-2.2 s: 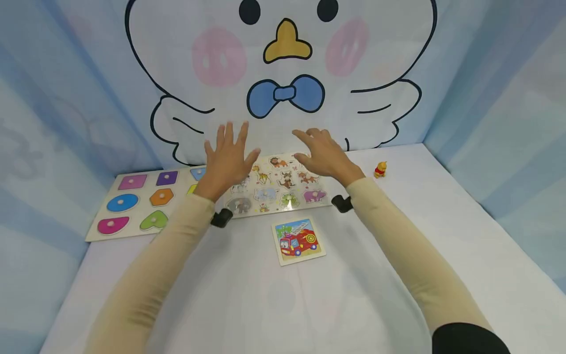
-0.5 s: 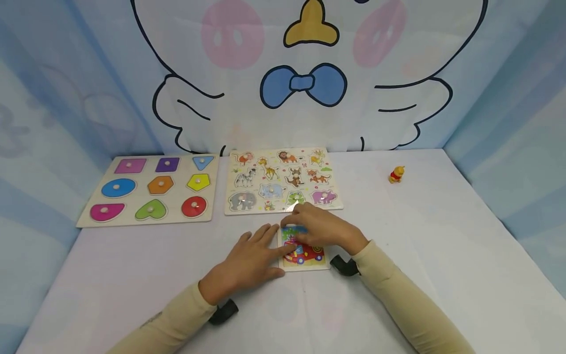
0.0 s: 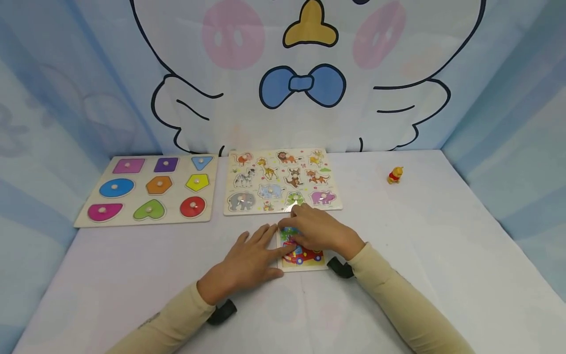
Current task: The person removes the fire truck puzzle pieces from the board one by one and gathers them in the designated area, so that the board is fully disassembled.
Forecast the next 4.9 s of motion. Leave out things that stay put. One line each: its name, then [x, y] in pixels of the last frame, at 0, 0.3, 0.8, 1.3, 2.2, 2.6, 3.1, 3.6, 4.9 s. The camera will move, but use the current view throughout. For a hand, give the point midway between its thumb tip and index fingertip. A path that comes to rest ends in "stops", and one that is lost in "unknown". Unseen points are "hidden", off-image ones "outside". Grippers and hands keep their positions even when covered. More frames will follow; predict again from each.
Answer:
corner jigsaw piece with green tree: [287, 234] [287, 234] [287, 233] [287, 231] [288, 231] [309, 210] [331, 217] [331, 223] [332, 224]
right hand: [286, 234] [287, 232] [287, 232] [286, 230] [287, 231] [308, 210] [331, 218] stops

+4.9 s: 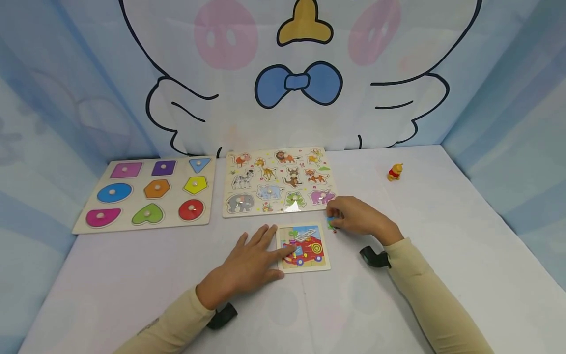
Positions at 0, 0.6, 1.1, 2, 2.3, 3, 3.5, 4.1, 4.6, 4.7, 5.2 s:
edge jigsaw piece with sky and foliage: [302, 233] [302, 233] [302, 233] [298, 232] [298, 231] [299, 231] [297, 232] [315, 213] [354, 218] [352, 219] [349, 222]
right hand: [331, 222] [327, 220] [297, 232] [297, 234] [297, 231] [297, 232] [296, 232] [316, 215] [354, 219] [352, 221] [350, 222]

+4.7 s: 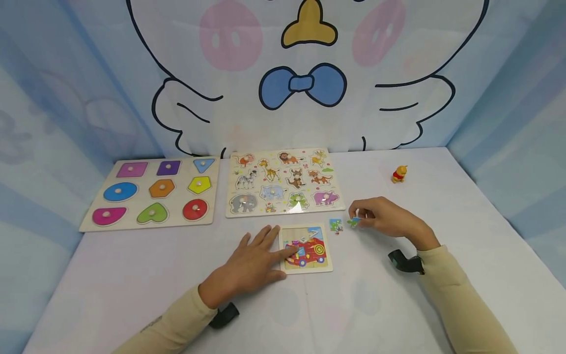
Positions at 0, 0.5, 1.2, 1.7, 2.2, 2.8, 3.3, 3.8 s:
right hand: [355, 223] [353, 224] [350, 223] [349, 223] [350, 223] [330, 223] [314, 234] [312, 236]

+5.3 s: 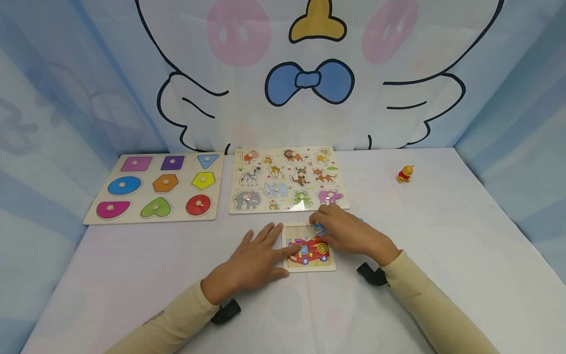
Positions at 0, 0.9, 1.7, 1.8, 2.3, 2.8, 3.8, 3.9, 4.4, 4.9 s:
blue corner jigsaw piece with ladder: [319, 229] [322, 228] [376, 224] stops
right hand: [316, 231] [319, 229] [375, 222] [375, 223] [372, 223] [370, 223] [368, 216] [365, 211] [306, 235] [294, 246]

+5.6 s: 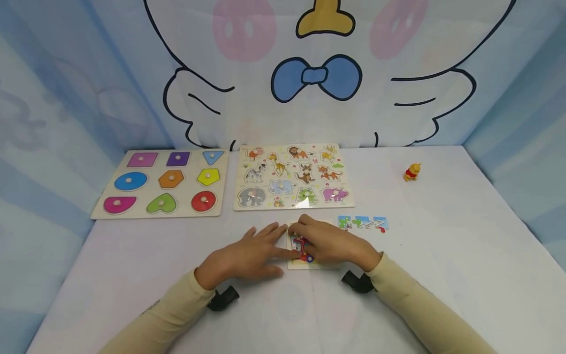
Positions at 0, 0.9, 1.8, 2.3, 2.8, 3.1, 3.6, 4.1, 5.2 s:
jigsaw piece with red truck cab: [298, 243] [298, 242] [349, 233] [347, 239] [348, 238] [347, 239] [347, 239] [348, 238] hidden
right hand: [298, 241] [293, 239] [346, 231] [343, 240] [342, 239] [342, 240] [341, 239] [341, 237] [311, 244]

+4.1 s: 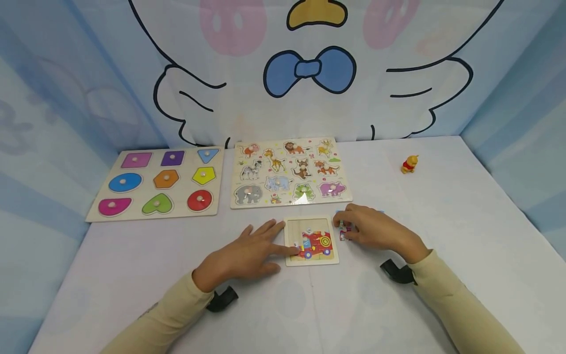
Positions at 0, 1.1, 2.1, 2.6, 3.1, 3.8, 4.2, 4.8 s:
red and blue center jigsaw piece: [310, 239] [310, 239] [311, 237] [311, 238] [315, 235] [368, 234] stops
right hand: [339, 232] [309, 240] [308, 237] [309, 238] [315, 235] [364, 234] [360, 232] [358, 233]

